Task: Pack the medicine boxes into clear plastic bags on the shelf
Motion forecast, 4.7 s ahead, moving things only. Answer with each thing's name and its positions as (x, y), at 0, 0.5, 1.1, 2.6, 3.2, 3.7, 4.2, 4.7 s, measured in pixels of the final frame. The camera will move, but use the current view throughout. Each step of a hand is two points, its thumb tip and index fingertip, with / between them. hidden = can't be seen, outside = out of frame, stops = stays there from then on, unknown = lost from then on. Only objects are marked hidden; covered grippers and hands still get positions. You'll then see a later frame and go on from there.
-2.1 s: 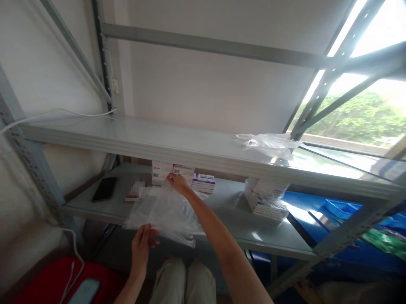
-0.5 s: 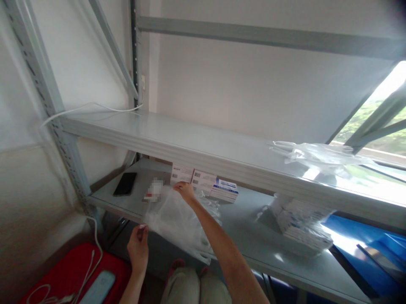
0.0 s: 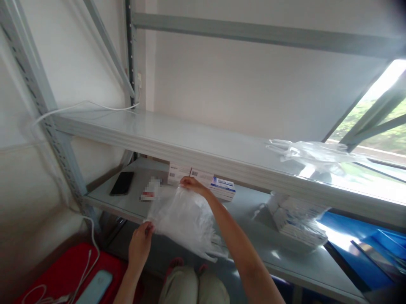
clear plastic bag: (181, 218) (170, 215) (170, 214) (193, 219) (183, 214) (182, 210) stops
left hand: (152, 228)/(153, 226) (151, 224)/(150, 226) (185, 235)/(188, 246) (179, 236)/(186, 220) (178, 232)/(186, 219) (175, 228)/(187, 218) (176, 231)/(186, 219) (181, 233)/(186, 217)
right hand: (180, 186)/(181, 186) (161, 185)/(160, 184) (162, 185)/(162, 185) (206, 233)/(207, 213) (184, 193)/(184, 183) (187, 191)/(184, 190) (180, 185)/(178, 184) (179, 188)/(180, 178)

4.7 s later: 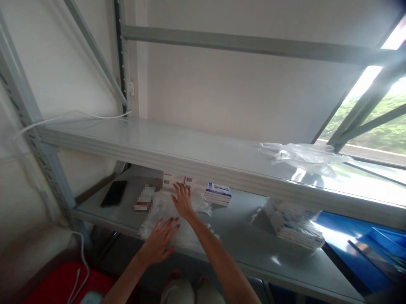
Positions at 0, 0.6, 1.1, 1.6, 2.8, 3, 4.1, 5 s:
clear plastic bag: (298, 230) (298, 230) (298, 230) (305, 231) (299, 239) (286, 234) (253, 230) (249, 237)
stack of blue and white medicine boxes: (301, 236) (301, 236) (301, 236) (301, 236) (293, 246) (280, 240) (243, 229) (240, 225)
left hand: (175, 243)/(181, 225) (174, 213)/(170, 203) (172, 212)/(170, 203) (179, 207)/(179, 202) (295, 220)/(300, 221) (282, 217)/(286, 219) (220, 204)/(218, 200) (224, 221)/(232, 216)
right hand: (173, 195)/(174, 185) (180, 208)/(183, 198) (190, 224)/(190, 210) (285, 230)/(278, 215) (307, 221)/(298, 221) (292, 217)/(285, 217) (307, 235)/(302, 225) (253, 233)/(252, 217)

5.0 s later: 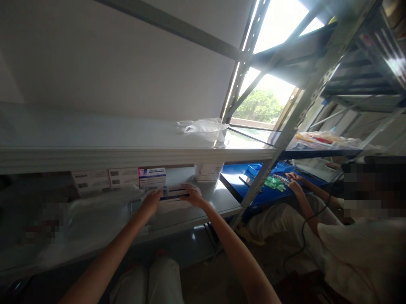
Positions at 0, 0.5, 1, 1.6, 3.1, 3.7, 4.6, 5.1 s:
left hand: (156, 200)/(164, 192) (161, 198)/(167, 189) (159, 183)/(163, 187) (161, 208)/(161, 195) (165, 213)/(167, 214) (158, 211)/(159, 211) (166, 206)/(162, 186) (166, 208)/(164, 193)
right hand: (181, 198)/(180, 186) (184, 200)/(181, 181) (187, 182)/(180, 191) (190, 202)/(186, 197) (191, 206)/(189, 207) (191, 208)/(193, 195) (183, 203)/(188, 181) (182, 210)/(183, 188)

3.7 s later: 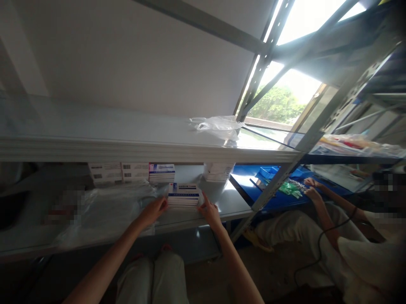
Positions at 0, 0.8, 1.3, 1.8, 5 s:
stack of blue and white medicine boxes: (184, 197) (183, 194) (183, 193) (187, 182) hidden
left hand: (167, 207)/(167, 207) (174, 203)/(171, 182) (174, 205)/(173, 189) (175, 190)/(172, 172) (163, 172)/(167, 168)
right hand: (200, 207)/(202, 194) (192, 201)/(197, 179) (191, 208)/(192, 186) (195, 196)/(195, 176) unknown

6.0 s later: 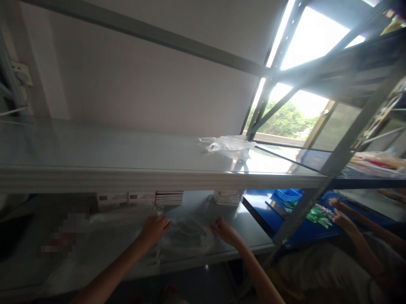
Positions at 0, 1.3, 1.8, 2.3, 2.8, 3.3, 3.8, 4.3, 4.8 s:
clear plastic bag: (189, 234) (201, 236) (207, 237) (208, 253) (197, 242) (201, 245) (211, 264) (205, 259) (193, 226)
left hand: (168, 222)/(166, 226) (191, 232)/(192, 227) (194, 243)/(193, 223) (203, 259)/(202, 246) (177, 231)/(176, 229) (167, 218)/(169, 217) (174, 227)/(177, 231) (172, 227)/(165, 236) (172, 210)/(167, 212)
right hand: (210, 224)/(213, 224) (197, 224)/(189, 224) (213, 234)/(212, 236) (213, 243)/(212, 243) (225, 234)/(225, 234) (248, 232)/(246, 218) (262, 228)/(259, 228) (239, 212)/(239, 215) unknown

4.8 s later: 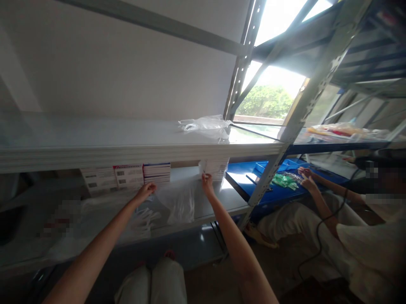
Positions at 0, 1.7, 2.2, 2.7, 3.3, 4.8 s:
clear plastic bag: (179, 198) (179, 208) (177, 212) (175, 213) (170, 215) (96, 223)

